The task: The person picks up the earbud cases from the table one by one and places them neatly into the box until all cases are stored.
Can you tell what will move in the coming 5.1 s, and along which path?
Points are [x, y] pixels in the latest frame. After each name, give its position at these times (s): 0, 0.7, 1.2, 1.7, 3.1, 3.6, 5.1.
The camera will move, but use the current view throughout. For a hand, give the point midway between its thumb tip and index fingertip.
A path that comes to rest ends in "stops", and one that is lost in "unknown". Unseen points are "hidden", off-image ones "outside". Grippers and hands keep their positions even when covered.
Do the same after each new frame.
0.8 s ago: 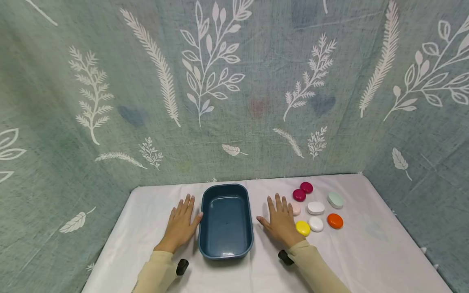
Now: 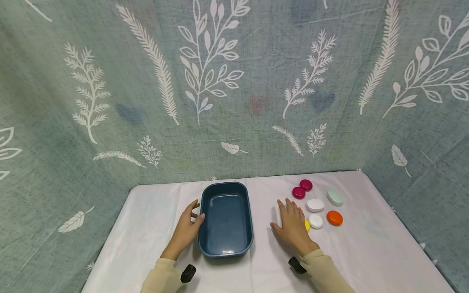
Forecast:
yellow round earbud case: [306, 225] [306, 225] [301, 226] [299, 227] [283, 221] [274, 215] [241, 204]
right hand: [271, 214] [287, 219] [292, 225] [293, 228] [276, 223] [267, 216] [233, 206]

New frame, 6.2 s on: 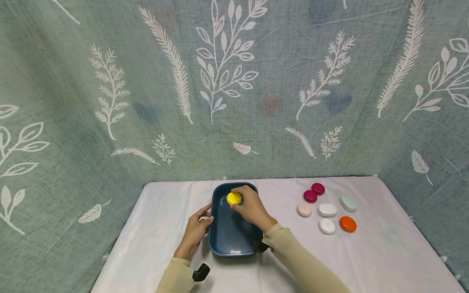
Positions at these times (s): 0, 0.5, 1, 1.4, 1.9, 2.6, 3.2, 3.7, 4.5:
yellow round earbud case: [234, 199] [228, 198] [226, 199] [226, 199] [227, 201] [228, 205] stops
right hand: [226, 200] [220, 199] [218, 199] [219, 200] [219, 202] [221, 201] [234, 193] [265, 194] [292, 203]

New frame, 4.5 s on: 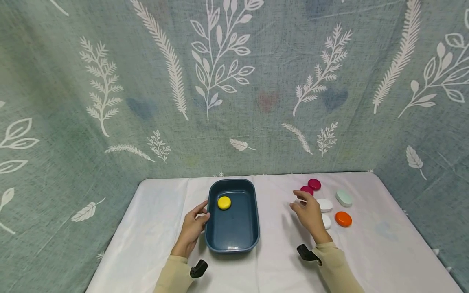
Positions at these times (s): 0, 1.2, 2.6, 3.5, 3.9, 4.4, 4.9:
pale pink round earbud case: hidden [299, 206] [295, 204] [284, 199] [278, 199] [271, 196] [263, 193]
right hand: [288, 199] [295, 205] [289, 206] [278, 201] [272, 200] [265, 197] [256, 194]

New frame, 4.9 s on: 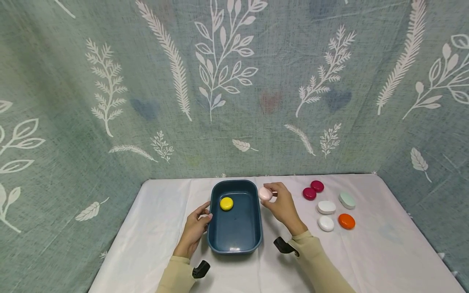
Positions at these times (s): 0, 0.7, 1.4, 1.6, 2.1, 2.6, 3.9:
pale pink round earbud case: [265, 194] [253, 192] [242, 191] [240, 192] [239, 193] [240, 194] [243, 204]
right hand: [259, 195] [246, 193] [234, 192] [232, 193] [231, 194] [232, 195] [254, 191]

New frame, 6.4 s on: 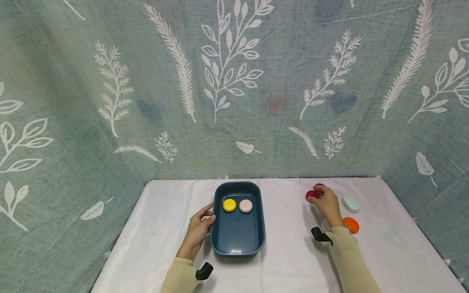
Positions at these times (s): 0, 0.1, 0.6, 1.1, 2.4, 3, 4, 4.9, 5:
magenta round earbud case: [313, 195] [313, 195] [313, 195] [311, 197] [299, 203] [292, 204] [279, 203] [265, 203] [263, 202]
right hand: [308, 194] [307, 194] [306, 194] [304, 197] [292, 205] [286, 205] [272, 204] [257, 204] [255, 203]

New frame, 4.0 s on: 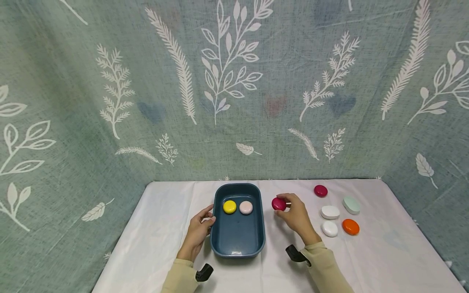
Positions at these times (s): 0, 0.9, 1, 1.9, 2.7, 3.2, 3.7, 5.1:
magenta round earbud case: [278, 204] [265, 204] [263, 203] [245, 205] [234, 206] [232, 205] [230, 209] [229, 224]
right hand: [272, 205] [257, 205] [255, 205] [237, 206] [227, 209] [224, 207] [221, 210] [226, 205]

